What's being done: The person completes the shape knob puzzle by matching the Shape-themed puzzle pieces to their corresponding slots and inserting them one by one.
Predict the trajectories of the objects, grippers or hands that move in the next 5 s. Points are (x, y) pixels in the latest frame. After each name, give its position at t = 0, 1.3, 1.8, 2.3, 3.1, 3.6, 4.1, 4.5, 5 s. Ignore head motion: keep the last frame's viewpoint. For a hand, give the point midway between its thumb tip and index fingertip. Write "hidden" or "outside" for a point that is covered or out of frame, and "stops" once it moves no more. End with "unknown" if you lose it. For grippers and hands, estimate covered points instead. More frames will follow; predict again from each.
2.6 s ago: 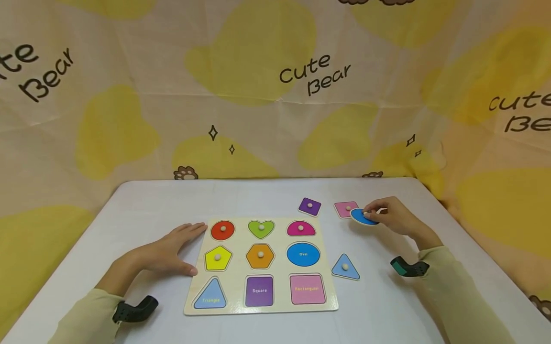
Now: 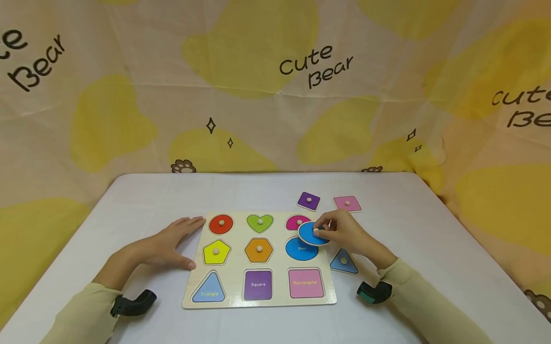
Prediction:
blue oval puzzle piece: (314, 233) (303, 248) stops
right hand: (311, 234) (300, 249) (298, 249) (298, 251) (298, 249) (302, 248) (320, 248) (332, 257) (336, 262)

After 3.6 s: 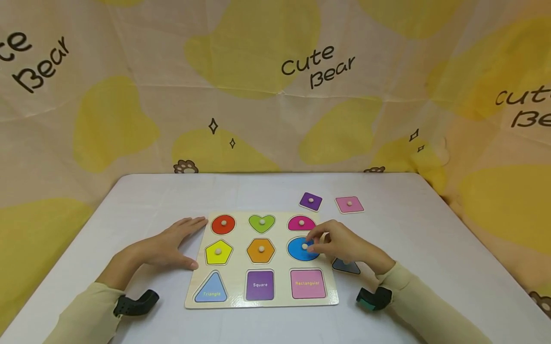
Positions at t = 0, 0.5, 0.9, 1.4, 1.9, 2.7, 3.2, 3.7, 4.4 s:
light blue triangle puzzle piece: (345, 266) (345, 266) (345, 266) (347, 264) (347, 264) (343, 251) (332, 242) (311, 244) (295, 247)
right hand: (304, 248) (323, 248) (335, 257) (339, 263) (341, 264) (339, 249) (328, 241) (311, 244) (293, 245)

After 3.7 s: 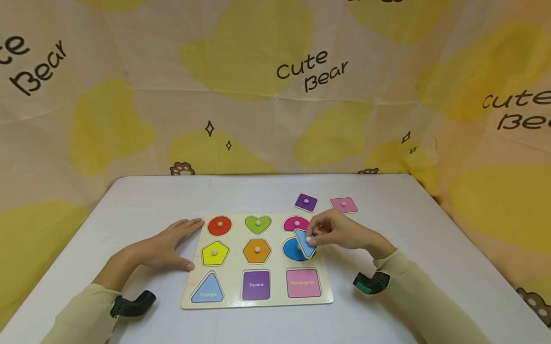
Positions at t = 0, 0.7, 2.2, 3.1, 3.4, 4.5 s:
light blue triangle puzzle piece: (306, 243) (290, 246) (248, 260) (213, 283) (209, 286) (206, 291)
right hand: (306, 243) (288, 245) (244, 261) (209, 282) (205, 286) (200, 291)

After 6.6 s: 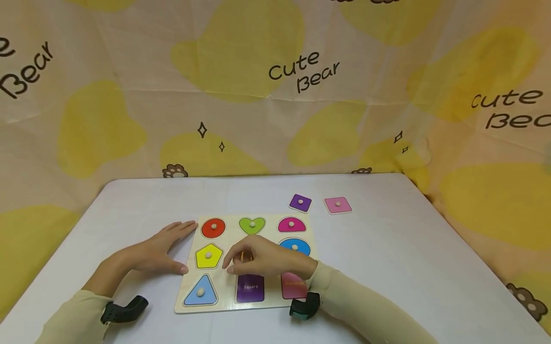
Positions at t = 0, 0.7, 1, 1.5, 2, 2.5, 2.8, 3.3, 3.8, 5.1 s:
purple square puzzle piece: (300, 203) (300, 203) (300, 203) (300, 203) (300, 203) (299, 202) (299, 202) (300, 203) (299, 201) (286, 206)
right hand: (222, 271) (251, 232) (263, 217) (283, 199) (294, 199) (296, 200) (296, 202) (297, 204) (298, 201) (284, 206)

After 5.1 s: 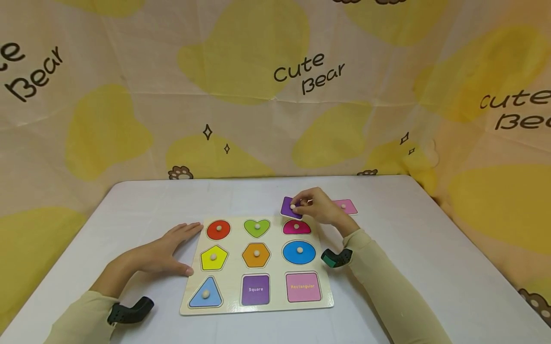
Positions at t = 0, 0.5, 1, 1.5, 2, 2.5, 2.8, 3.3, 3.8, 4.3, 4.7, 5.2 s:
purple square puzzle piece: (292, 208) (284, 215) (278, 222) (273, 227) (271, 234) (270, 242) (268, 249) (263, 258) (260, 264) (258, 274) (257, 281) (254, 288)
right hand: (289, 208) (281, 215) (275, 223) (271, 229) (268, 236) (266, 243) (264, 250) (261, 261) (257, 267) (255, 276) (254, 284) (252, 291)

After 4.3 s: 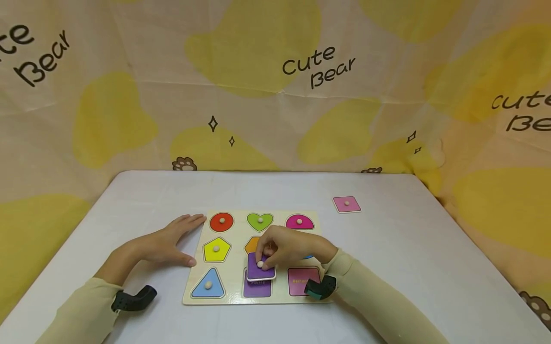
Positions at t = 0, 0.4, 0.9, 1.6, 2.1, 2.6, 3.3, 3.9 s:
purple square puzzle piece: (261, 267) (259, 274) (256, 280) stops
right hand: (258, 269) (256, 276) (254, 283) (253, 285) (253, 285) (253, 285) (258, 270) (273, 234)

